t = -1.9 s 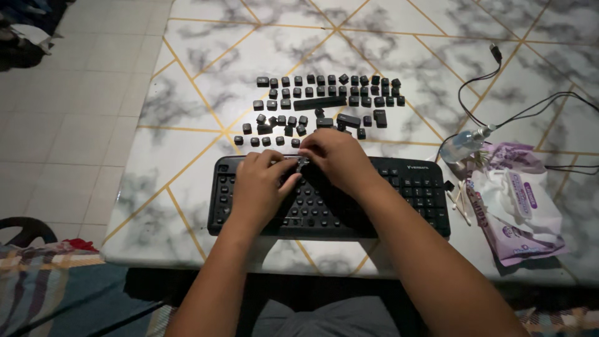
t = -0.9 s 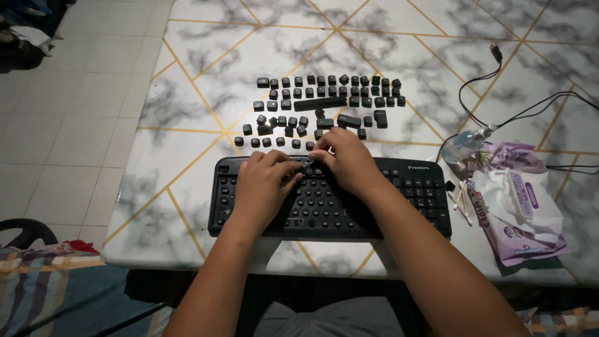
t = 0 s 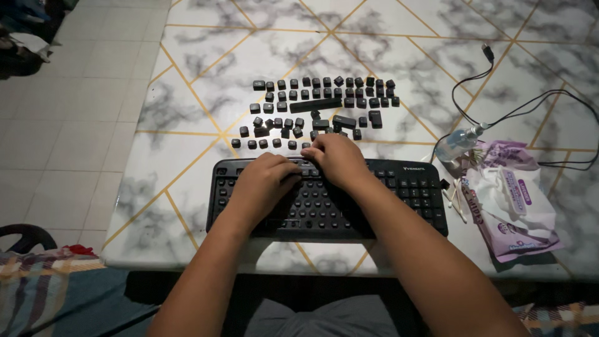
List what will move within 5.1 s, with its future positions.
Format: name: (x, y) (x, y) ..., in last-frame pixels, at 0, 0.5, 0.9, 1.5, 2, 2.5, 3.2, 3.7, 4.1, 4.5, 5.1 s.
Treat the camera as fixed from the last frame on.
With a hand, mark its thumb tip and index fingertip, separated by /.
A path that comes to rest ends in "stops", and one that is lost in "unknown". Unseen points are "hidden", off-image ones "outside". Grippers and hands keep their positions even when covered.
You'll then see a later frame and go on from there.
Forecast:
thin metal pry tool: (298, 157) (318, 133) (317, 134) hidden hidden hidden (299, 158) stops
left hand: (297, 181)/(297, 173) (289, 178)/(290, 173) (285, 174)/(287, 165) (316, 151)/(313, 150) (318, 151)/(313, 148) (299, 160)/(296, 154) (303, 176)/(302, 165) (303, 174)/(300, 165) (303, 176)/(300, 165) (303, 176)/(299, 166) (304, 176)/(299, 170)
right hand: (303, 152)/(315, 153) (324, 130)/(327, 140) (322, 132)/(327, 142) (331, 127)/(333, 137) (331, 128)/(333, 138) (328, 134)/(329, 134) (307, 160)/(308, 155) (306, 154)/(312, 149) (307, 154)/(315, 150) (311, 157)/(313, 152) (312, 158)/(313, 153)

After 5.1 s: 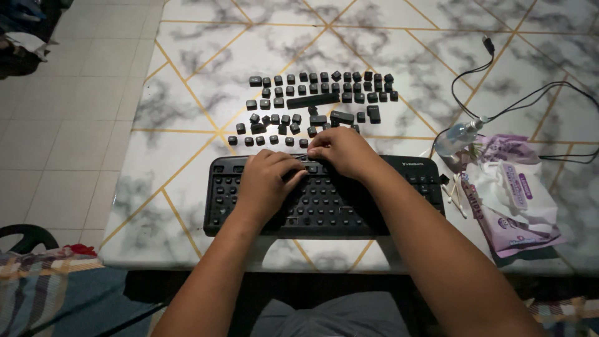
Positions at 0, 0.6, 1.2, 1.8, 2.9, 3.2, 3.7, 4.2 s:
thin metal pry tool: (301, 155) (316, 140) hidden hidden hidden (348, 145) (341, 148) (335, 151)
small black keycap: hidden (304, 168) (321, 147) hidden (322, 138) stops
left hand: (304, 174)/(300, 168) (303, 173)/(299, 168) (322, 151)/(319, 147) (331, 150)/(325, 146) (309, 179)/(305, 162) (309, 178)/(307, 169) (310, 182)/(310, 172) (312, 183)/(310, 174)
right hand: (312, 156)/(314, 151) (322, 138)/(322, 139) (351, 120)/(346, 121) (351, 121)/(347, 122) (334, 153)/(335, 149) (358, 131)/(358, 123) (353, 155)/(341, 148) (334, 147)/(335, 141)

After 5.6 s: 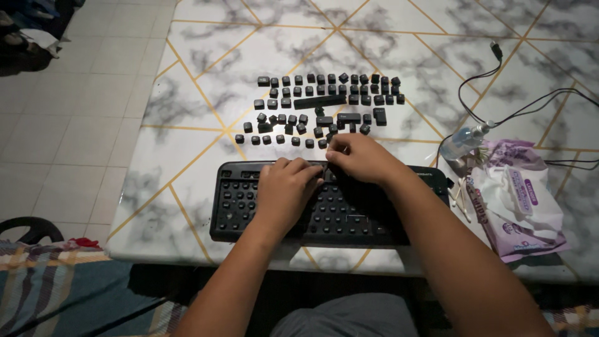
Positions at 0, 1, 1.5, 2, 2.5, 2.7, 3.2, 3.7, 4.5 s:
thin metal pry tool: (328, 166) (325, 170) (343, 163) (362, 155) (360, 157) (360, 157) (362, 153) (343, 168) (347, 170)
left hand: (320, 183)/(319, 171) (321, 185)/(320, 175) (322, 183)/(321, 176) (342, 154)/(340, 145) (342, 151)/(343, 144) (343, 154)/(343, 145) (333, 146)/(333, 139) (335, 187)/(332, 168) (335, 184)/(334, 175)
right hand: (327, 156)/(330, 156) (324, 162)/(329, 162) (345, 151)/(347, 151) (369, 147)/(374, 147) (367, 147)/(371, 147) (367, 148)/(371, 148) (371, 145)/(375, 147) (349, 164)/(353, 161) (352, 165)/(360, 165)

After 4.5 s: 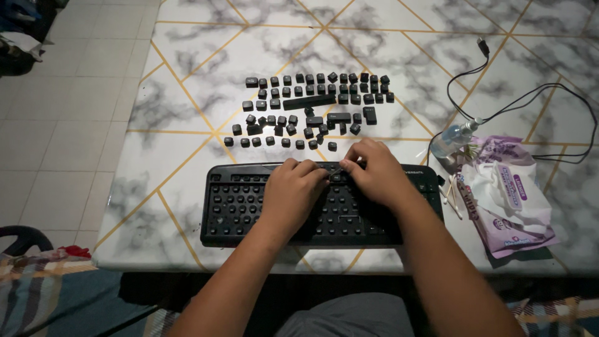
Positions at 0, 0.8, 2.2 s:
left hand: (326, 184)/(325, 176) (326, 186)/(326, 177) (346, 152)/(346, 146)
right hand: (344, 165)/(351, 164) (330, 159)/(341, 160) (374, 123)/(374, 133)

